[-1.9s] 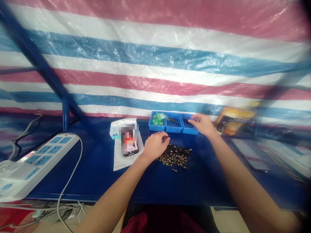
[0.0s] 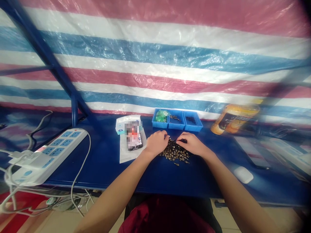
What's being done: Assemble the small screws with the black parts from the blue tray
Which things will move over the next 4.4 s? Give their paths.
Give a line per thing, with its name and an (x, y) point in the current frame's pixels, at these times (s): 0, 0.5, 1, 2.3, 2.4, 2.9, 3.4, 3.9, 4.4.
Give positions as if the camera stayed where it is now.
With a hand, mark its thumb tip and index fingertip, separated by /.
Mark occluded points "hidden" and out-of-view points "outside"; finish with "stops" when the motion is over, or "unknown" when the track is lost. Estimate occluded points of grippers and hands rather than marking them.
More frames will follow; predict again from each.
small dark screw: hidden hidden hidden hidden hidden (173, 137) (174, 131) (180, 126) hidden
left hand: (168, 136)/(167, 136) (170, 135)/(170, 135) (177, 139)/(179, 136) (169, 135)/(171, 135) (167, 135)/(169, 136) (167, 136)/(170, 138) (176, 136)/(176, 133) (171, 133)/(172, 132) (165, 136)/(172, 137)
right hand: (178, 142)/(176, 143) (179, 139)/(178, 139) (177, 138)/(177, 136) (181, 134)/(179, 132) (180, 137)/(178, 136) (175, 138)/(174, 140) (176, 131)/(175, 132) (181, 124)/(181, 126) (176, 133)/(175, 133)

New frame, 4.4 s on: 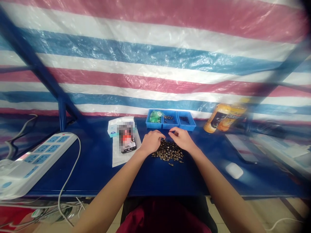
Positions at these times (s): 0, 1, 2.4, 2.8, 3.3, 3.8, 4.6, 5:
left hand: (159, 137)/(166, 138) (166, 132)/(168, 132) (170, 133)/(167, 136) (161, 132)/(165, 131) (163, 140)/(165, 140) (163, 139)/(164, 141) (163, 136)/(164, 137) (163, 136)/(164, 136)
right hand: (170, 133)/(169, 133) (171, 132)/(168, 131) (174, 127)/(176, 133) (175, 129)/(174, 128) (166, 141)/(166, 143) (166, 140)/(165, 142) (166, 138)/(163, 139) (166, 138)/(163, 138)

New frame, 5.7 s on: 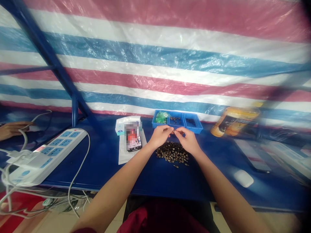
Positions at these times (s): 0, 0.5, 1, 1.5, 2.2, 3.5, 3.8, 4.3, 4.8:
right hand: (176, 132)/(175, 135) (179, 133)/(177, 131) (180, 141)/(177, 143) (180, 141)/(178, 142) (184, 140)/(179, 140) (180, 130)/(181, 133) (189, 124)/(191, 129) (178, 132)/(177, 135) (181, 128)/(183, 136)

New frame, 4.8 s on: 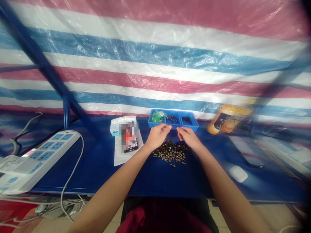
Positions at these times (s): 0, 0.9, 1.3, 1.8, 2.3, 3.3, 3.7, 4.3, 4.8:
small dark screw: hidden hidden (173, 132) (174, 131) (184, 124) hidden hidden hidden hidden
left hand: (171, 128)/(171, 131) (169, 134)/(169, 135) (173, 133)/(175, 134) (173, 131)/(173, 132) (168, 133)/(168, 134) (172, 134)/(174, 136) (173, 135)/(174, 133) (169, 131)/(171, 130) (164, 138)/(165, 138)
right hand: (177, 128)/(180, 135) (175, 139)/(172, 141) (174, 133)/(174, 131) (174, 129)/(176, 136) (184, 123)/(184, 127) (173, 131)/(175, 139) (172, 131)/(174, 139) (179, 125)/(179, 123) (172, 139)/(167, 139)

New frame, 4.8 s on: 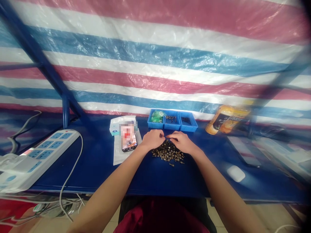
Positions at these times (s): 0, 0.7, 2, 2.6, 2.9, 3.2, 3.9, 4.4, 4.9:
small dark screw: hidden (169, 135) (171, 131) (171, 131) (176, 128) (178, 127) hidden hidden hidden
left hand: (163, 138)/(164, 138) (161, 138)/(166, 136) (171, 132)/(171, 134) (171, 132)/(171, 133) (169, 131)/(170, 130) (164, 130)/(165, 131) (165, 136)/(163, 135) (162, 139)/(163, 139) (162, 139)/(163, 138)
right hand: (171, 139)/(166, 139) (170, 136)/(169, 135) (172, 129)/(170, 134) (172, 131)/(171, 132) (176, 125)/(178, 134) (178, 125)/(182, 134) (190, 120)/(192, 124) (188, 117)/(186, 117) (183, 118)/(181, 119)

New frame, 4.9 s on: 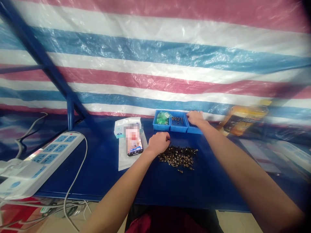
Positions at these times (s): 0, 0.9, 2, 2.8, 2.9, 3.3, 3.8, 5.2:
left hand: (169, 142)/(170, 140) (171, 132)/(173, 130) (172, 129)/(172, 131) (169, 142)/(169, 143) (169, 142)/(169, 143) (176, 134)/(177, 136) (178, 133)/(178, 133) (168, 143)/(169, 144)
right hand: (190, 119)/(188, 121) (179, 133)/(176, 129) (180, 132)/(182, 138) (178, 139)/(174, 137) (178, 138)/(175, 137) (178, 134)/(178, 141) (185, 127)/(186, 134) (176, 146)/(175, 146)

